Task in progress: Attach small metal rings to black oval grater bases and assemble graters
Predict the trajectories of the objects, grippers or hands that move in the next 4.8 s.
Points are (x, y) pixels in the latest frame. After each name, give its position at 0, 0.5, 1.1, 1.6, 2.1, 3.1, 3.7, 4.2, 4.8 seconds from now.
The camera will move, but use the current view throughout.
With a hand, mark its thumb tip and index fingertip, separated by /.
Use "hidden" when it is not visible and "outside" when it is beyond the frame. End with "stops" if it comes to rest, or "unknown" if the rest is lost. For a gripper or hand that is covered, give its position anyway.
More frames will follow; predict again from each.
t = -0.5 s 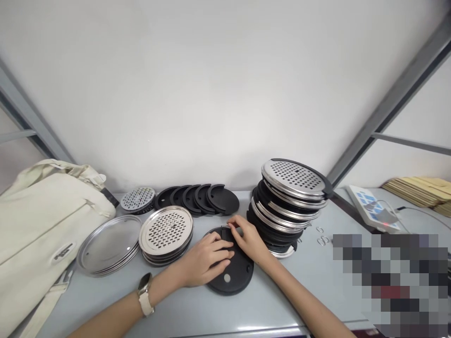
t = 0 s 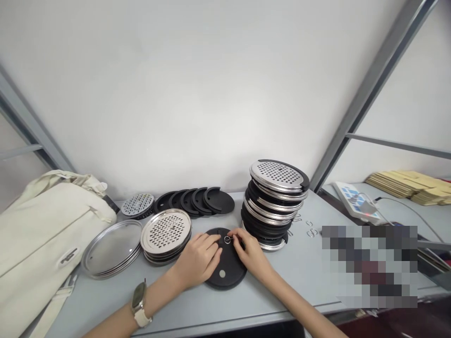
black oval grater base: (223, 258) (221, 269) (223, 272) (222, 274) (222, 273) stops
small metal ring: (228, 239) (237, 264) (236, 251) (236, 253) hidden hidden hidden (240, 250) (238, 239)
left hand: (220, 250)/(224, 251) (223, 240)/(226, 243) (231, 254)/(233, 255) (230, 259)/(239, 253) (232, 265)/(238, 260) (233, 265)/(241, 258) (233, 266)/(242, 260) (231, 263)/(240, 256) (238, 295)/(226, 293)
right hand: (235, 235)/(228, 238) (242, 255)/(240, 261) (244, 251)/(243, 254) (235, 266)/(232, 247) (237, 261)/(236, 263) (238, 262)/(231, 260) (236, 265)/(231, 260) (241, 257)/(237, 262) (244, 244)/(238, 240)

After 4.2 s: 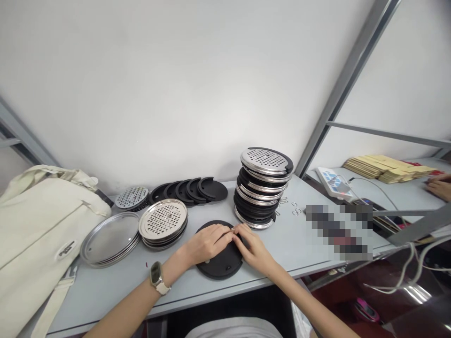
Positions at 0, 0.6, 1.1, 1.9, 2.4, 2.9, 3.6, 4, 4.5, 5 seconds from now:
small metal ring: (233, 230) (232, 221) (228, 222) (229, 225) (230, 225) (229, 225) (228, 228) stops
left hand: (226, 241)/(234, 235) (233, 267)/(223, 267) (228, 275)/(216, 273) (225, 239)/(222, 239) (225, 240)/(222, 237) (224, 239)/(220, 236) (224, 240)/(220, 237) (224, 240)/(221, 237) (224, 240)/(222, 239) (223, 245)/(219, 242)
right hand: (235, 236)/(231, 240) (237, 225)/(231, 222) (233, 224)/(228, 224) (232, 232)/(228, 227) (233, 227)/(228, 219) (235, 225)/(229, 222) (232, 226)/(232, 233) (231, 227)/(235, 238) stops

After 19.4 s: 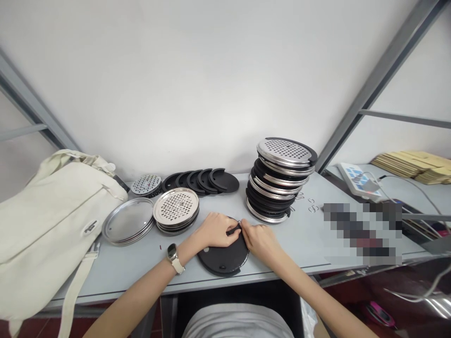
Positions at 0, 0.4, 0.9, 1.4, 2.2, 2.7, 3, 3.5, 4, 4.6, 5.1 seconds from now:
right hand: (244, 228)/(244, 229) (243, 228)/(243, 229) (244, 226)/(244, 234) (244, 221)/(248, 231) (241, 225)/(248, 236) stops

